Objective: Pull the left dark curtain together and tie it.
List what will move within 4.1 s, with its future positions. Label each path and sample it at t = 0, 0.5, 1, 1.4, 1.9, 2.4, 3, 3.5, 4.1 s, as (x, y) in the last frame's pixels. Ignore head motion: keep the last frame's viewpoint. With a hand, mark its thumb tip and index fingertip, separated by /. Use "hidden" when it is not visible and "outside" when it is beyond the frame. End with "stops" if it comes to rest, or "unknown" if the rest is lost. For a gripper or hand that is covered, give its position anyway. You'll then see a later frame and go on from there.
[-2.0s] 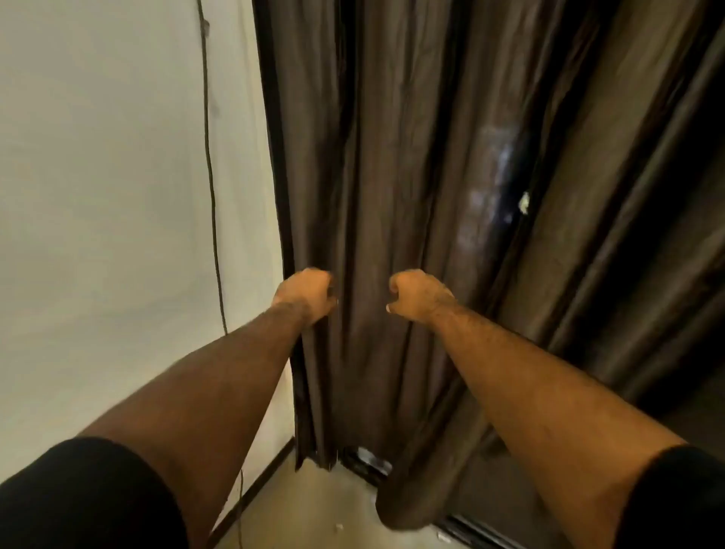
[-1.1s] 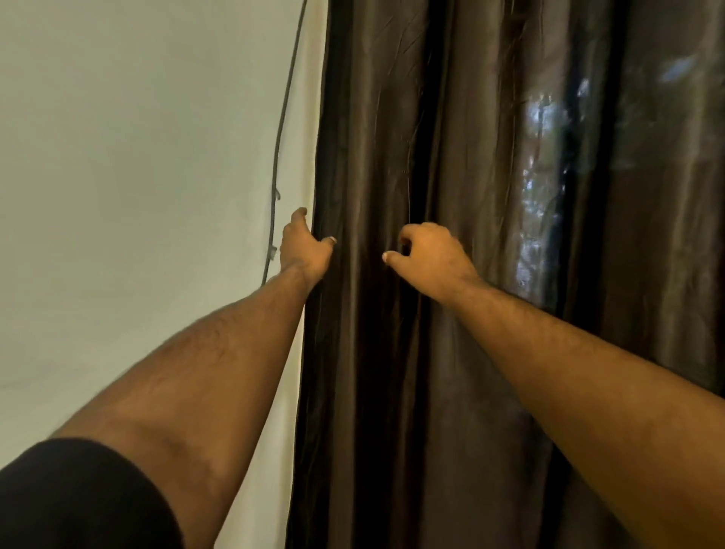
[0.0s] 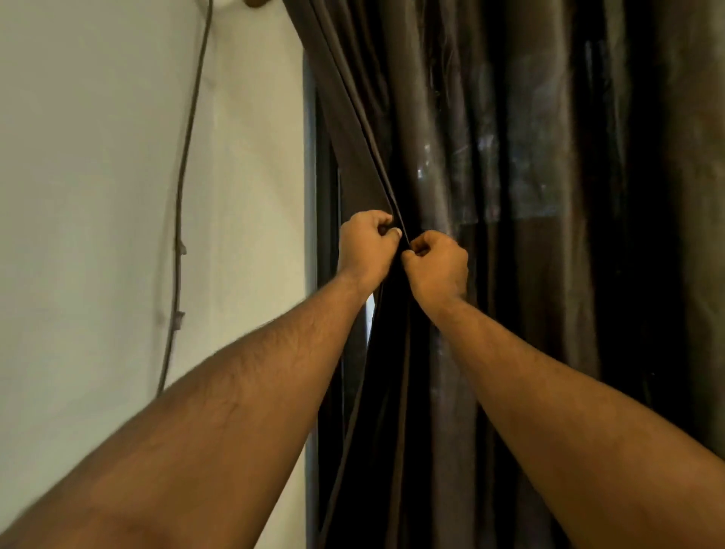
dark brown curtain: (487, 272) (515, 271) (486, 250) (442, 233) (440, 215) (475, 192) (470, 184) (394, 178) (436, 162)
left hand: (396, 229)/(393, 230) (465, 216)/(459, 248) (366, 226)/(372, 248) (307, 212)/(315, 214) (312, 207)/(324, 201) (392, 173)/(386, 171) (377, 162)/(375, 165) (326, 159)/(317, 140) (382, 137)/(388, 81)
right hand: (406, 251)/(408, 253) (468, 257)/(464, 252) (408, 238)/(417, 231) (319, 226)/(318, 235) (320, 236)/(327, 242) (457, 184)/(467, 184) (451, 159)/(448, 153) (346, 149)/(340, 151) (480, 93)/(486, 80)

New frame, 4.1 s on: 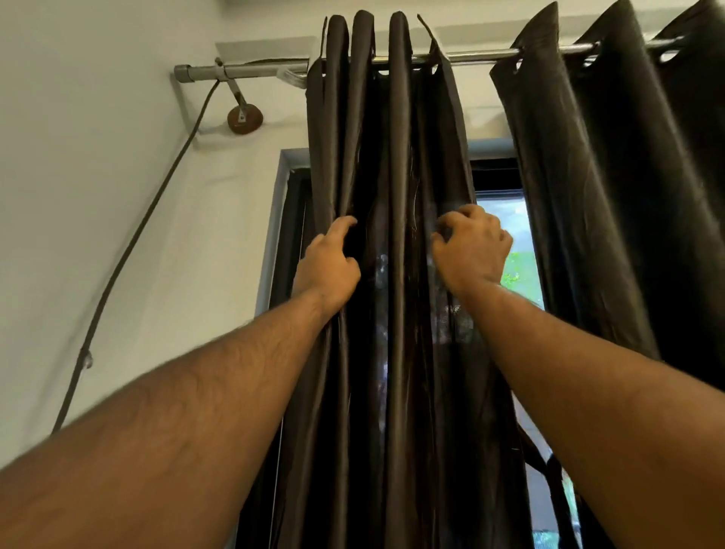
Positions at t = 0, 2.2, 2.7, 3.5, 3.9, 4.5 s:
dark brown curtain: (397, 289) (316, 229) (321, 251) (333, 306) (317, 343) (299, 368)
left hand: (345, 258)/(354, 211) (289, 100)/(308, 115) unknown
right hand: (436, 232)/(440, 222) (339, 86)/(345, 86) unknown

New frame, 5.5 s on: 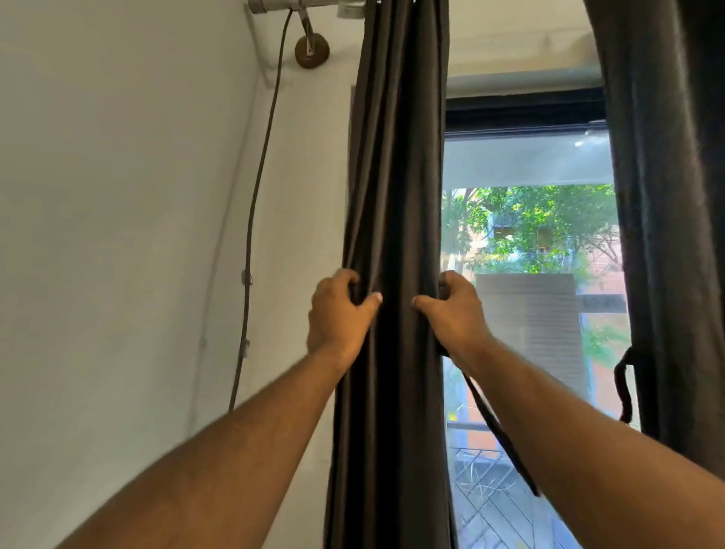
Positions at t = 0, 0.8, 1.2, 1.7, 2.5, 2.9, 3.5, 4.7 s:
dark brown curtain: (397, 277) (408, 312) (422, 317) (416, 344) (426, 427) (428, 454) (421, 531) outside
left hand: (375, 291)/(359, 281) (397, 309)/(391, 279) (399, 323)/(402, 283) (420, 337)/(409, 322) (426, 461)/(420, 445) outside/(419, 503) outside outside
right hand: (417, 300)/(423, 289) (406, 328)/(412, 323) (443, 338)/(447, 326) (411, 377)/(412, 327) (440, 446)/(430, 419) (437, 541)/(462, 509) outside outside

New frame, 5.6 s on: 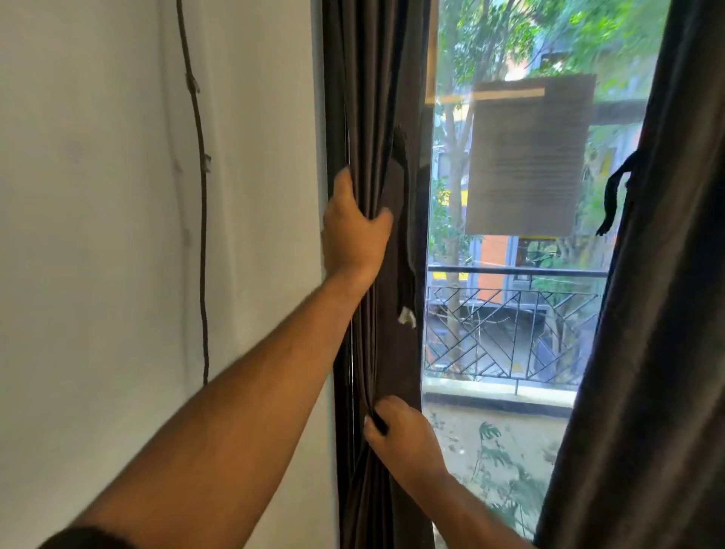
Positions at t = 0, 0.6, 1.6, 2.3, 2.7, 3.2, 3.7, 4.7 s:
dark brown curtain: (383, 272) (393, 242) (390, 163) (389, 154) (396, 163) (406, 157) (405, 152) (384, 144)
dark fabric tie strap: (406, 232) (406, 232) (477, 107) (457, 101) (481, 135) (425, 131) (424, 124) (422, 96)
left hand: (384, 207)/(348, 170) (379, 149)/(380, 147) (400, 145)/(404, 117) (396, 154)/(377, 135) (399, 161)/(395, 145) (404, 154)/(410, 138) (409, 150)/(403, 131) (395, 150)/(462, 79)
right hand: (367, 414)/(380, 427) (386, 271)/(383, 260) (411, 141)/(398, 131) (413, 118)/(391, 125) (500, 126)/(504, 143) (425, 159)/(418, 154) (427, 129)/(419, 126) (423, 134)/(413, 125)

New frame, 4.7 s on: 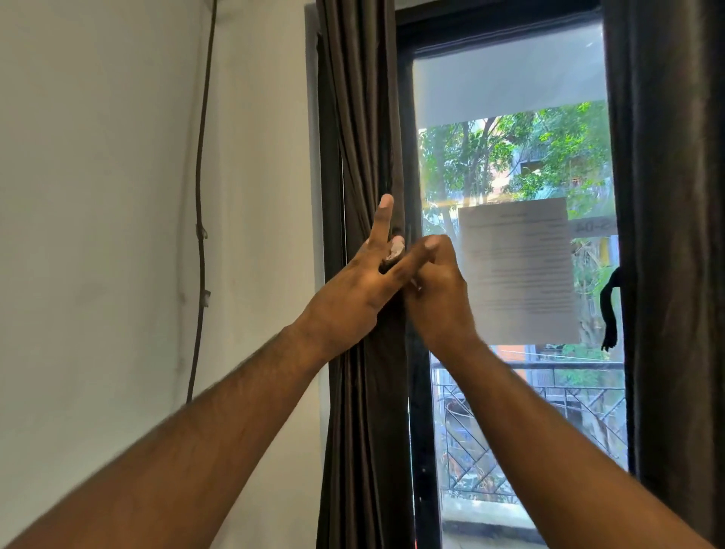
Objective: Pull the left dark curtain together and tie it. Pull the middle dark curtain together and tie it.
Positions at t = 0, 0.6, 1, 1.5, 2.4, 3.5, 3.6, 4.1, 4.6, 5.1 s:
dark brown curtain: (368, 283) (366, 291) (366, 286) (374, 282) (383, 277) (377, 214) stops
dark brown curtain: (676, 260) (676, 260) (676, 260) (676, 260) (676, 260) (676, 260) (676, 260) (676, 260) outside outside
dark fabric tie strap: (393, 256) (389, 249) (379, 257) (375, 256) (388, 267) (405, 285) (405, 285) (405, 285) hidden hidden
left hand: (380, 285)/(432, 233) (380, 260)/(385, 167) (359, 264)/(347, 177) (373, 264)/(321, 196) (386, 260)/(390, 245) (408, 275)/(368, 224) (447, 275)/(429, 222) (689, 145)/(665, 117) (686, 37)/(647, 14) (716, 28)/outside
right hand: (407, 269)/(396, 261) (397, 260)/(413, 268) (380, 264)/(390, 257) (389, 261)/(389, 250) (408, 284)/(413, 267) (440, 314)/(436, 286) (477, 300)/(473, 282) outside outside outside

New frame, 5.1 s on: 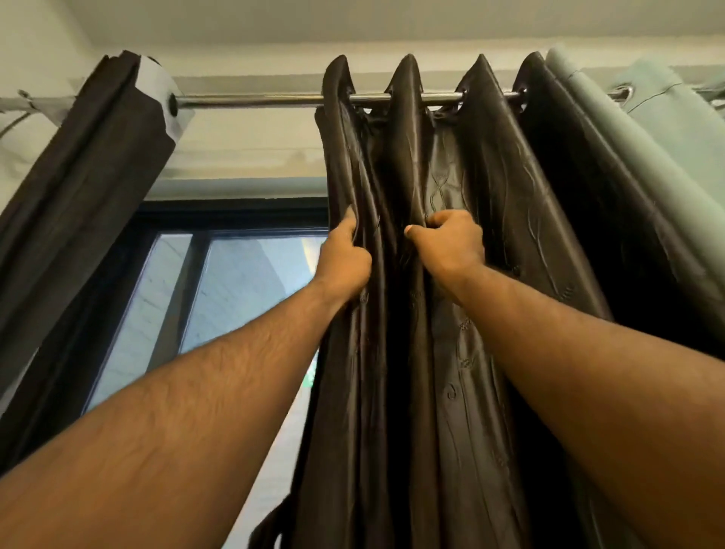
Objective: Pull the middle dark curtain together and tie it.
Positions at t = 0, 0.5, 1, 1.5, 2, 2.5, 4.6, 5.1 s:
dark brown curtain: (447, 306) (668, 289) (579, 282) (439, 269) (482, 284) (529, 280) hidden (451, 314)
left hand: (363, 255)/(359, 210) (524, 217)/(518, 180) (464, 205)/(451, 199) (342, 193)/(348, 177) (438, 175)/(402, 159) (439, 191)/(410, 176) unknown
right hand: (408, 225)/(414, 234) (532, 201)/(526, 207) (502, 201)/(513, 181) (355, 196)/(349, 177) (467, 157)/(469, 171) (545, 173)/(556, 172) unknown

